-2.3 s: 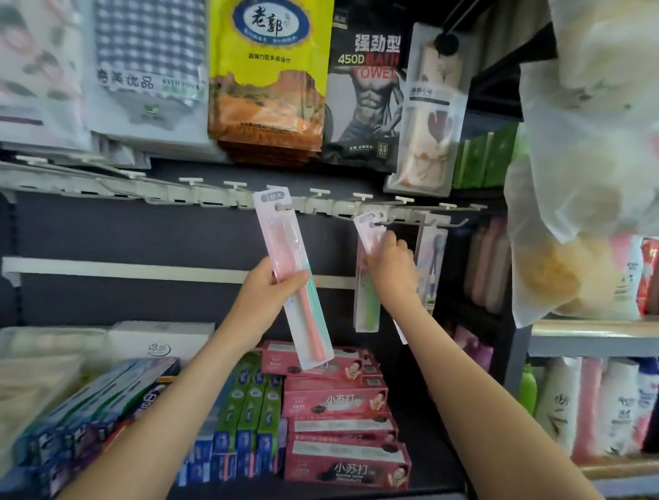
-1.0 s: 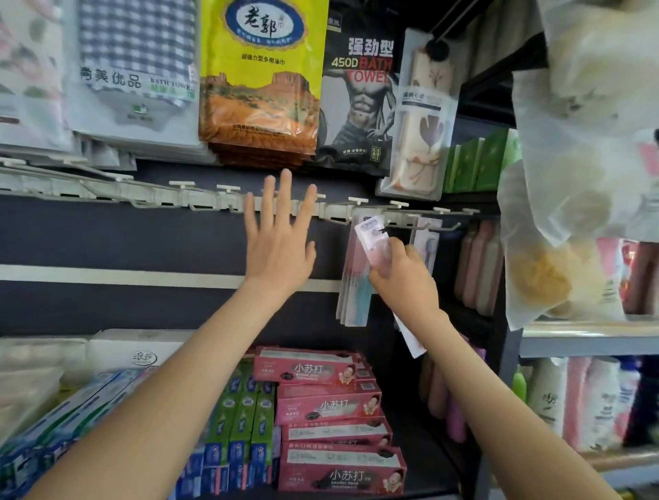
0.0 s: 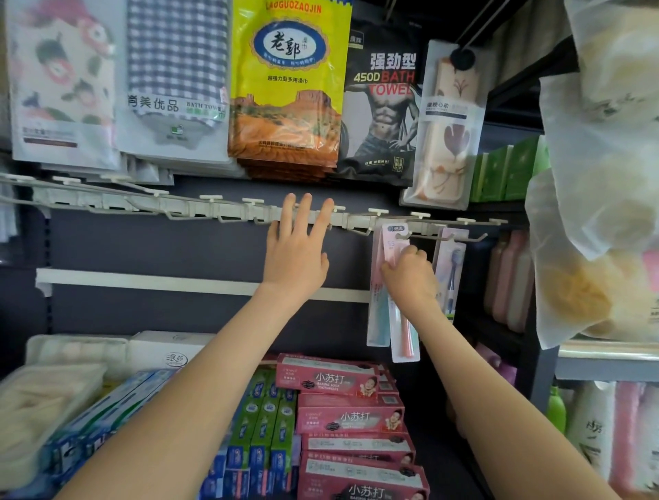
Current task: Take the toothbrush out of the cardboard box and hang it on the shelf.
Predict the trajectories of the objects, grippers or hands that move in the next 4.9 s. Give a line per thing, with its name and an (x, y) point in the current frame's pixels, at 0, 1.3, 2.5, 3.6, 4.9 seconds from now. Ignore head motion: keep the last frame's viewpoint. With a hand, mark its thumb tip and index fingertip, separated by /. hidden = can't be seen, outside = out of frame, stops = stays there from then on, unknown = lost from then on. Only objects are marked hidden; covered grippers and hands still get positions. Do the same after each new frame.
pink toothbrush pack: (401, 292) hidden hidden (384, 282) (384, 282)
green toothbrush pack: hidden outside outside outside (366, 301)
gray toothbrush pack: hidden hidden outside outside (445, 289)
left hand: (323, 249)/(326, 195) outside outside outside (386, 308)/(383, 287)
right hand: (388, 261)/(407, 257) outside outside outside/(260, 477) (415, 292)/(443, 260)

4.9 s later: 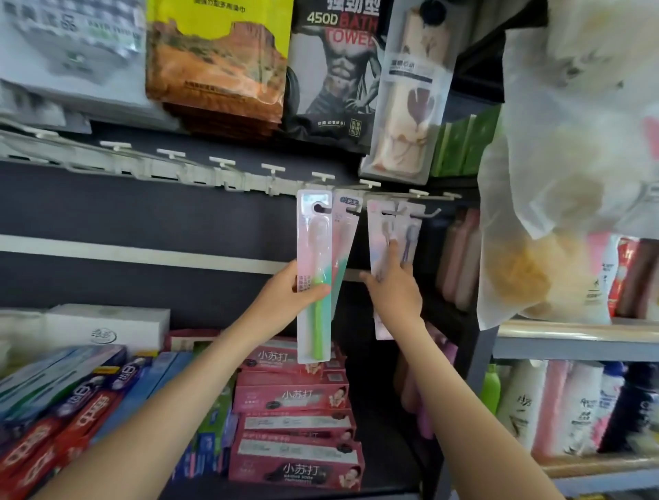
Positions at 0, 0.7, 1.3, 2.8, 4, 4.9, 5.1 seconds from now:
green toothbrush pack: (314, 276) (338, 286) (356, 270) hidden hidden hidden (308, 294)
gray toothbrush pack: (389, 266) (367, 247) stops
green toothbrush pack: hidden hidden hidden outside outside (258, 295) (272, 261)
pink toothbrush pack: hidden hidden hidden outside outside (293, 274) (321, 271)
left hand: (328, 285)/(328, 262) (348, 298)/(345, 277) (273, 232)/(268, 165) outside outside (257, 315)/(238, 310) (277, 278)/(255, 275)
right hand: (364, 268)/(396, 236) (325, 263)/(353, 241) (342, 245)/(367, 226) outside outside (268, 354)/(310, 273) (333, 342)/(332, 266)

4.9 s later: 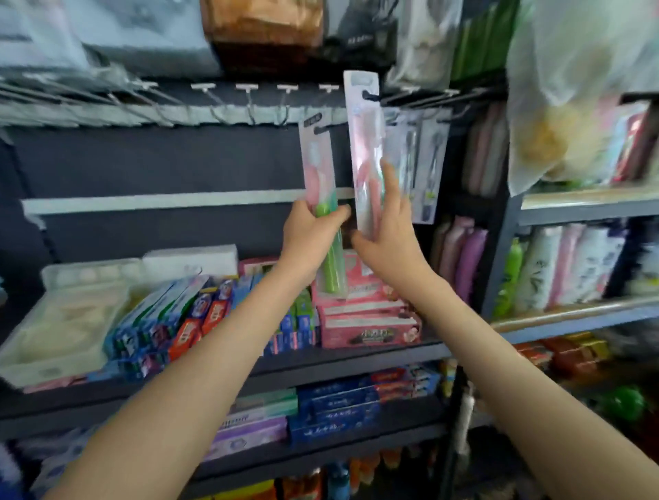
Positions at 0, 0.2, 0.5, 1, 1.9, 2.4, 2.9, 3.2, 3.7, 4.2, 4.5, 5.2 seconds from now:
green toothbrush pack: (323, 206) (328, 178) (320, 176) (302, 177) (383, 188) (402, 179) (377, 170) hidden hidden hidden hidden hidden
pink toothbrush pack: (367, 170) (380, 171) (400, 167) (395, 176) (386, 174) (380, 174) hidden hidden hidden hidden hidden hidden
left hand: (345, 205)/(329, 205) (351, 178)/(330, 181) (340, 174)/(319, 175) (323, 175)/(301, 177) (398, 204)/(381, 177) (349, 173)/(334, 156) (331, 213)/(317, 197) (265, 446)/(255, 427) outside outside outside outside
right hand: (358, 231)/(382, 165) (397, 224)/(390, 164) (412, 219)/(409, 165) (387, 205)/(399, 154) (372, 158)/(387, 152) (386, 157)/(410, 133) (366, 188)/(393, 161) (278, 409)/(277, 369) outside outside outside outside

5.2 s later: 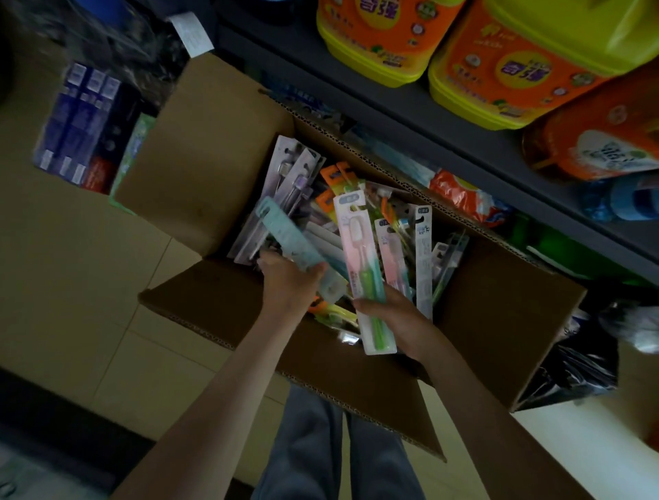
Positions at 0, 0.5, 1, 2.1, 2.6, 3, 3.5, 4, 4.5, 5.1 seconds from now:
green toothbrush pack: (364, 271) (330, 268) (303, 290) hidden hidden hidden hidden hidden hidden hidden
pink toothbrush pack: (393, 263) (394, 270) (388, 280) hidden hidden hidden hidden hidden hidden hidden
light blue toothbrush box: (300, 248) (321, 214) stops
left hand: (324, 260)/(283, 246) (345, 263)/(335, 257) (322, 281)/(313, 266) unknown
right hand: (350, 303)/(350, 282) (381, 272)/(399, 264) (380, 294)/(400, 268) unknown

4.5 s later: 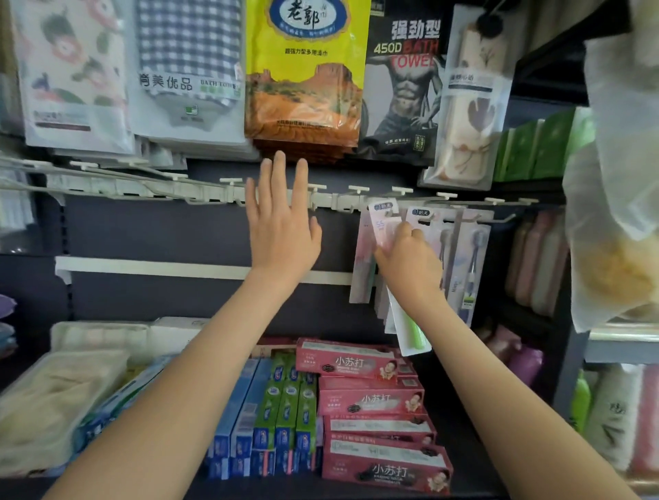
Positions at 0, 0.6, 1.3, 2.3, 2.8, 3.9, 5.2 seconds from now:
green toothbrush pack: (398, 276) (362, 256) hidden hidden hidden hidden hidden
left hand: (308, 217)/(295, 166) (289, 271)/(283, 233) outside outside outside outside outside
right hand: (382, 242)/(405, 228) (351, 258)/(386, 241) outside outside outside outside outside

